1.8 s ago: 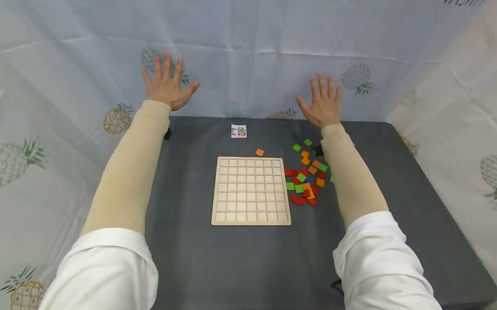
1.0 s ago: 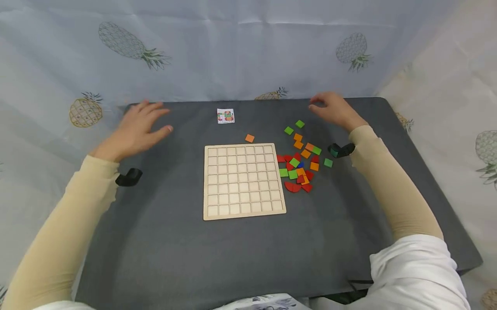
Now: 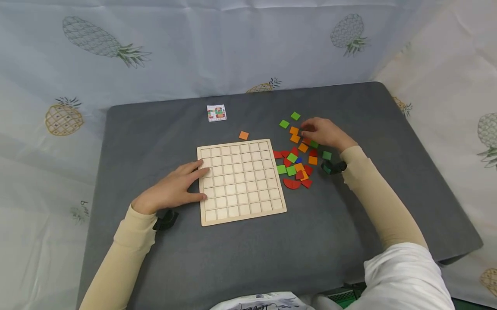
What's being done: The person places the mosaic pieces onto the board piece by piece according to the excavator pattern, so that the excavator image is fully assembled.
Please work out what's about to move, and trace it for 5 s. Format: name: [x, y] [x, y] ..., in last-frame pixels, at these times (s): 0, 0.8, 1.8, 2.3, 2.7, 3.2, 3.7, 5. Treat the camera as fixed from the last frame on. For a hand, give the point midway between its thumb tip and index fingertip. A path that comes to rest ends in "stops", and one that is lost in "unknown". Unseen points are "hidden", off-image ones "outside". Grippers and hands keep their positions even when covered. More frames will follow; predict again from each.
red quarter-circle tile: [294, 152] [295, 151] [262, 148] [255, 155] stops
right hand: [302, 131] [295, 152] [260, 145] [252, 153] [251, 154] [262, 139] [290, 127] [291, 130]

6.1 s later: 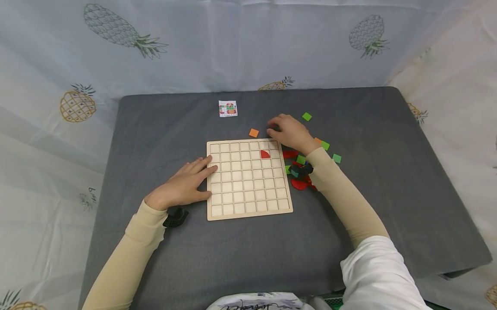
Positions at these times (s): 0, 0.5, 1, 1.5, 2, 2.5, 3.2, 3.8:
orange square tile: [254, 133] [252, 132] [252, 141] [255, 153] stops
right hand: [268, 128] [251, 132] [250, 142] [252, 155] [251, 156] [252, 151] [289, 145] [292, 154]

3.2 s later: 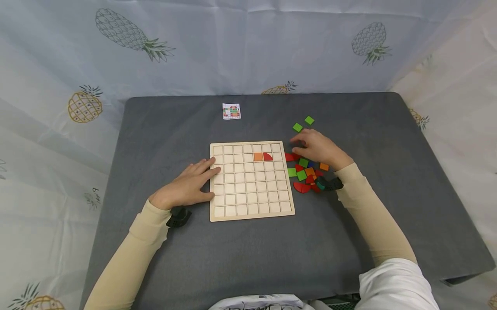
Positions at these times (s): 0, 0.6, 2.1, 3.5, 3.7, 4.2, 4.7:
red quarter-circle tile: [296, 157] [297, 154] [246, 156] stops
right hand: [292, 147] [295, 157] [244, 160] [269, 144] [281, 136] [300, 123] [309, 127]

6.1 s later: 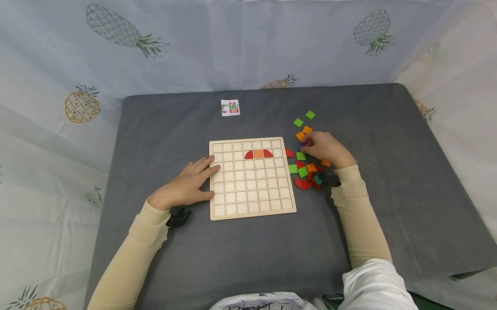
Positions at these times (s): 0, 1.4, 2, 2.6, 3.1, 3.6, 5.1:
small blue tile: [304, 146] [282, 162] stops
green square tile: [301, 156] [301, 156] [301, 156] [301, 156] [301, 156] [301, 156] [293, 143]
right hand: [303, 146] [280, 159] [280, 158] [301, 138] [299, 131] [296, 137] [295, 144]

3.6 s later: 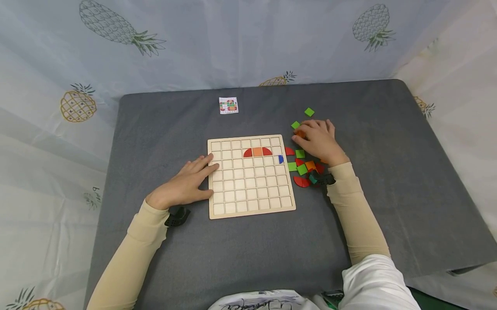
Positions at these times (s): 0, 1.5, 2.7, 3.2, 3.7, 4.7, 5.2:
green square tile: [300, 153] [291, 141] [268, 160] stops
right hand: [295, 135] [294, 142] [269, 160] [268, 159] [271, 153] [322, 137] [328, 140]

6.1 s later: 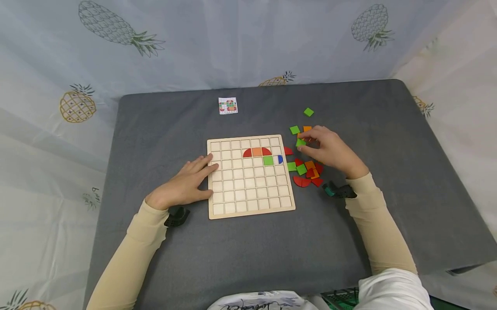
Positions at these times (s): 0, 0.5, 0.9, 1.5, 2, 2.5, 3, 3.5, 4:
green square tile: [301, 143] [280, 158] [270, 167] stops
green square tile: [294, 130] [294, 130] [294, 130] [294, 130] [294, 130] [295, 131] [294, 131] [290, 133] [268, 157]
right hand: [300, 145] [278, 162] [268, 171] [266, 166] [272, 156] [293, 135] [293, 131] [289, 133] [267, 158]

